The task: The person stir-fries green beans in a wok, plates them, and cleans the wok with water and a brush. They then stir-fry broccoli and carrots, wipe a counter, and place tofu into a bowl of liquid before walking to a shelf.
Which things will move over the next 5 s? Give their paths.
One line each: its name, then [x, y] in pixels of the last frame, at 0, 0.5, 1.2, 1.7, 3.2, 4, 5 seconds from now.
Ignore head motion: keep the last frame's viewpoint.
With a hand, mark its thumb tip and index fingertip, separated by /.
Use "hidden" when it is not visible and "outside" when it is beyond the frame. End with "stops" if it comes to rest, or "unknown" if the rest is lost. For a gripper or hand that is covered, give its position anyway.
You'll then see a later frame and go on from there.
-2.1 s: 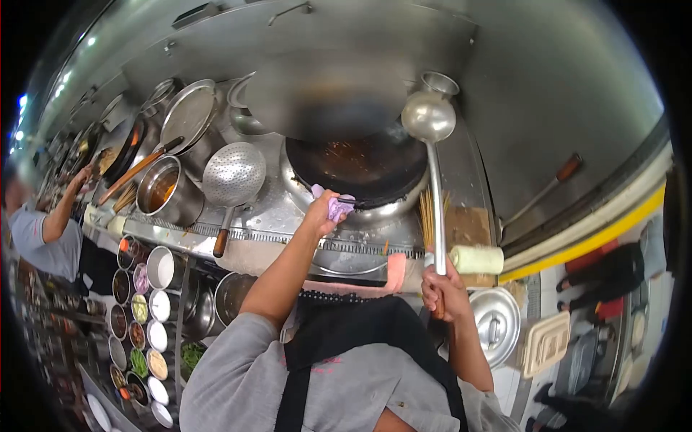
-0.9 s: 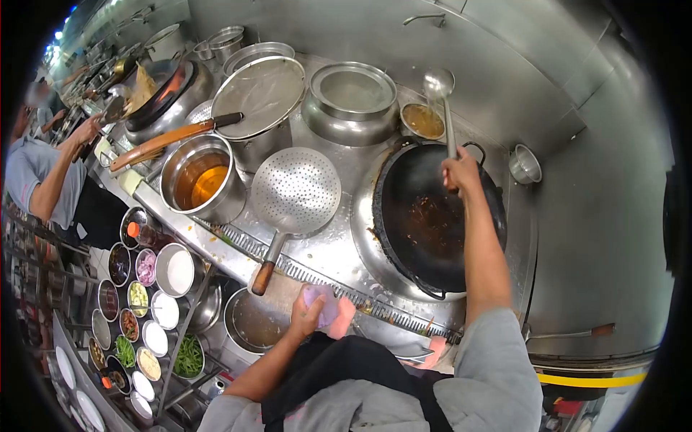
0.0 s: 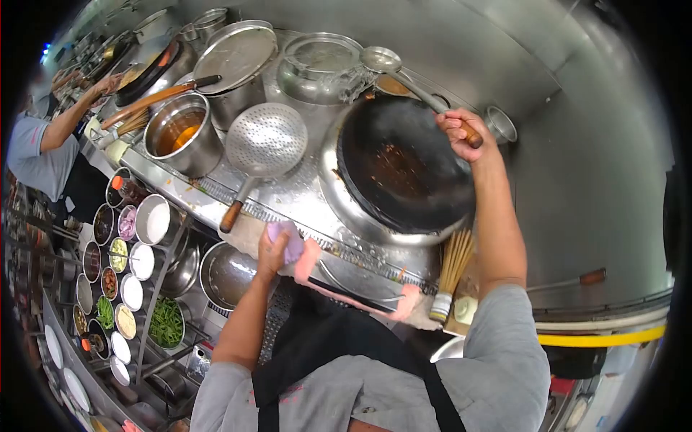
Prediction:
long steel ladle with wooden grip: [415, 89] [462, 111] [340, 66] [403, 90] [498, 247] stops
bamboo wok brush: [452, 272] [452, 272] [452, 272] [452, 272] [451, 277] [398, 154] [398, 161]
right hand: [449, 111]/[443, 115] [491, 164]/[489, 145] [344, 70]/[353, 71] [443, 110]/[441, 117] [439, 305]/[457, 288] [411, 194]/[411, 167] [414, 204]/[416, 182]

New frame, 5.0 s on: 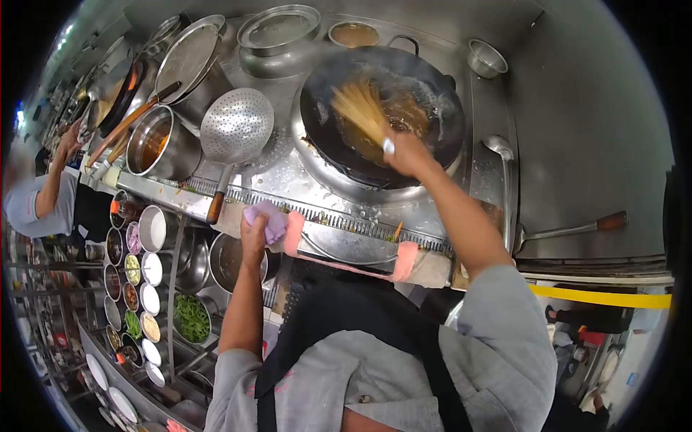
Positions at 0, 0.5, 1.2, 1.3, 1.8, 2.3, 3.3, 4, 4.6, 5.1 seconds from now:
black iron wok: [384, 116] [384, 116] [379, 114] [375, 115] [379, 110] [401, 83] [373, 115] [383, 112] stops
long steel ladle with wooden grip: [507, 186] [507, 186] [507, 186] [507, 186] [507, 186] [507, 186] [507, 186] [509, 172] [330, 31] [322, 40]
purple cloth: [267, 220] [326, 193] [345, 189] [339, 191] [324, 185] [353, 150] [311, 188] [342, 184] [261, 213] [261, 213]
bamboo wok brush: [365, 114] [349, 108] [371, 160] [406, 173] [432, 260] [427, 248] [441, 232] [436, 237] stops
left hand: [264, 216]/[264, 208] [313, 171]/[326, 176] [347, 174]/[351, 173] [340, 178]/[343, 175] [334, 178]/[334, 171] [358, 149]/[346, 130] [315, 175]/[318, 174] [343, 166]/[342, 164] [261, 208]/[255, 203] [259, 208]/[253, 203]
right hand: [389, 156]/[388, 132] [371, 146]/[367, 118] [408, 208]/[395, 168] [439, 217]/[433, 177] [434, 280]/[433, 265] [447, 253]/[430, 254] [427, 268]/[449, 248] [512, 219]/[521, 206] [333, 56]/[334, 55] [329, 40]/[331, 43]

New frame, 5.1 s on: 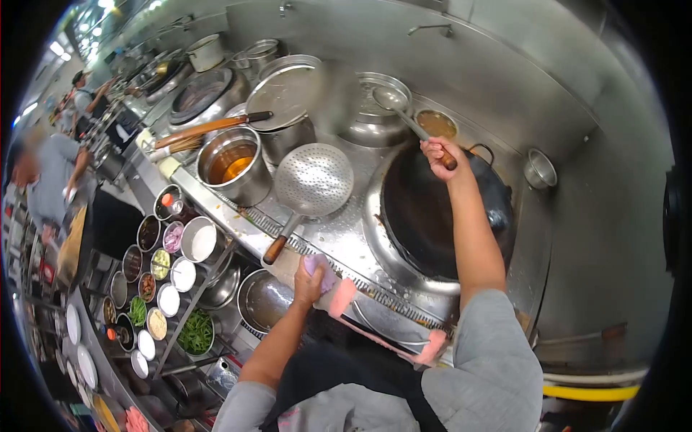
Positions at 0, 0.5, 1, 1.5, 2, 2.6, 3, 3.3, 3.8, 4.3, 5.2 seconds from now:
black iron wok: [441, 212] [441, 212] [441, 212] [441, 212] [441, 212] [441, 212] [450, 213] [446, 213] [465, 206] [483, 226] [450, 212]
long steel ladle with wooden grip: [413, 125] [490, 185] [532, 295] [526, 305] [526, 305] [526, 305] [526, 305] [526, 305] [526, 305] [526, 305] [533, 305]
purple cloth: [320, 271] [319, 275] [319, 277] [319, 274] [320, 274] [393, 276] [422, 276] [399, 277] [417, 268] [411, 322] [406, 270]
bamboo wok brush: [466, 330] [466, 330] [466, 330] [472, 328] [450, 224] [418, 200] [447, 197] [459, 270] [458, 326] [458, 320] [468, 323]
left hand: [321, 266]/[315, 259] [323, 267]/[315, 257] [323, 265]/[318, 256] [321, 266]/[316, 255] [321, 266]/[317, 257] [388, 255]/[393, 258] [423, 265]/[421, 259] [402, 263]/[401, 252] [420, 256]/[413, 235] [414, 320]/[410, 296] [410, 255]/[407, 246]
right hand: [431, 137]/[431, 141] [505, 234]/[502, 227] [508, 355]/[525, 338] [454, 350]/[478, 337] [461, 263]/[466, 241] [437, 247]/[440, 217] [454, 234]/[460, 219] [483, 320]/[484, 287] [467, 358]/[463, 351] [469, 351]/[461, 346] [506, 357]/[516, 351]

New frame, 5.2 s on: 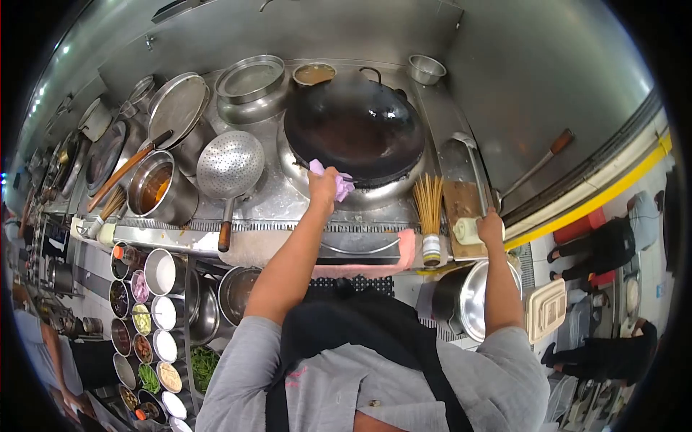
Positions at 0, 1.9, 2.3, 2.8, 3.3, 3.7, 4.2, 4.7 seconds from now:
long steel ladle with wooden grip: [479, 175] hidden [376, 120] [312, 76] [270, 80] [291, 80] [384, 109] [334, 73]
purple cloth: [336, 183] [278, 244] stops
small steel bowl: hidden outside outside outside outside [198, 277] [313, 118] [259, 134]
broccoli and carrot pieces: hidden outside outside outside outside [197, 278] [322, 114] [322, 127]
left hand: [334, 171]/[329, 168] outside outside outside outside [186, 304]/[187, 297] [298, 120]/[296, 118] [246, 150]/[246, 152]
right hand: [480, 220]/[486, 212] [364, 132]/[365, 129] [382, 157]/[388, 164] [315, 118]/[316, 119] [266, 89]/[268, 89] [306, 71]/[306, 75] [424, 116]/[415, 110] [361, 82]/[355, 79]

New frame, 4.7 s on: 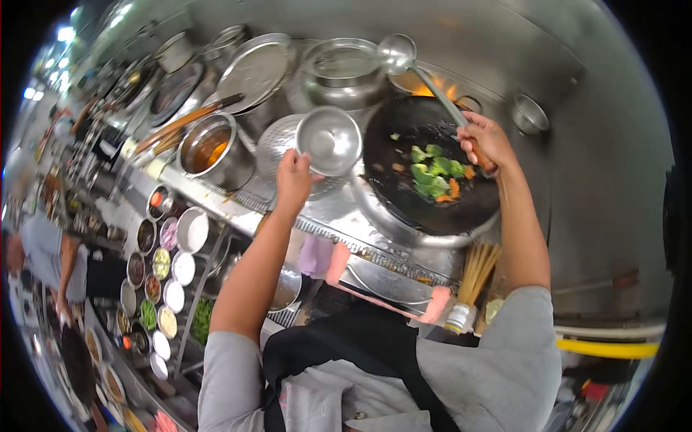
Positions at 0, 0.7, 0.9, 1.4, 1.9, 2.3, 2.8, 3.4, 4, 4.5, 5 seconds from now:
long steel ladle with wooden grip: [435, 91] [354, 74] [370, 79] [465, 131] [377, 65] [356, 76] [452, 119] [385, 66] [376, 75] [479, 141] [395, 68]
small steel bowl: [329, 141] [231, 262] [230, 259] [247, 239] [215, 301] [216, 328] [240, 274] [229, 299] [226, 310] [246, 274] [225, 299]
left hand: [309, 155]/[309, 157] [216, 284]/[218, 289] [215, 282]/[216, 287] [228, 259]/[228, 263] [205, 325]/[207, 324] [210, 351]/[211, 351] [223, 292]/[225, 293] [218, 319]/[220, 322] [217, 328]/[218, 333] [229, 290]/[230, 294] [214, 320]/[217, 323]
right hand: [461, 127]/[456, 119] [365, 73]/[367, 76] [396, 83]/[399, 86] [497, 173]/[491, 156] [391, 91]/[391, 89] [377, 74]/[379, 78] [491, 151]/[481, 148] [402, 94]/[400, 90] [406, 81]/[407, 86] [505, 186]/[503, 166] [406, 91]/[405, 91]

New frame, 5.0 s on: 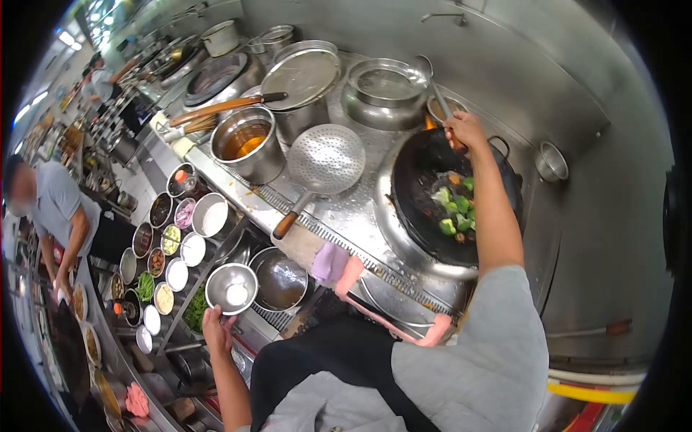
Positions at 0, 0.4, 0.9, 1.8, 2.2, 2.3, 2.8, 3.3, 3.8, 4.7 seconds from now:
long steel ladle with wooden grip: [439, 99] [405, 95] [471, 141] [409, 90] [412, 101] [430, 108] [505, 214] [557, 290] [537, 316] hidden
small steel bowl: [231, 288] [225, 310] [246, 273] [227, 298] [232, 299] [234, 293] [243, 282] [243, 321] [265, 343] outside
left hand: [216, 307]/[218, 310] [213, 328]/[214, 329] [228, 287]/[228, 288] [215, 317]/[215, 320] [218, 316]/[218, 318] [219, 308]/[220, 309] [225, 295]/[227, 295] [227, 333]/[228, 333] [249, 358]/[252, 354] outside
right hand: [446, 123]/[444, 123] [416, 95]/[419, 99] [504, 168]/[494, 171] [407, 108]/[408, 109] [434, 107]/[435, 111] [451, 119]/[449, 122] [525, 247]/[523, 243] [551, 320]/[554, 310] [518, 354]/[529, 339] [279, 355]/[270, 349]

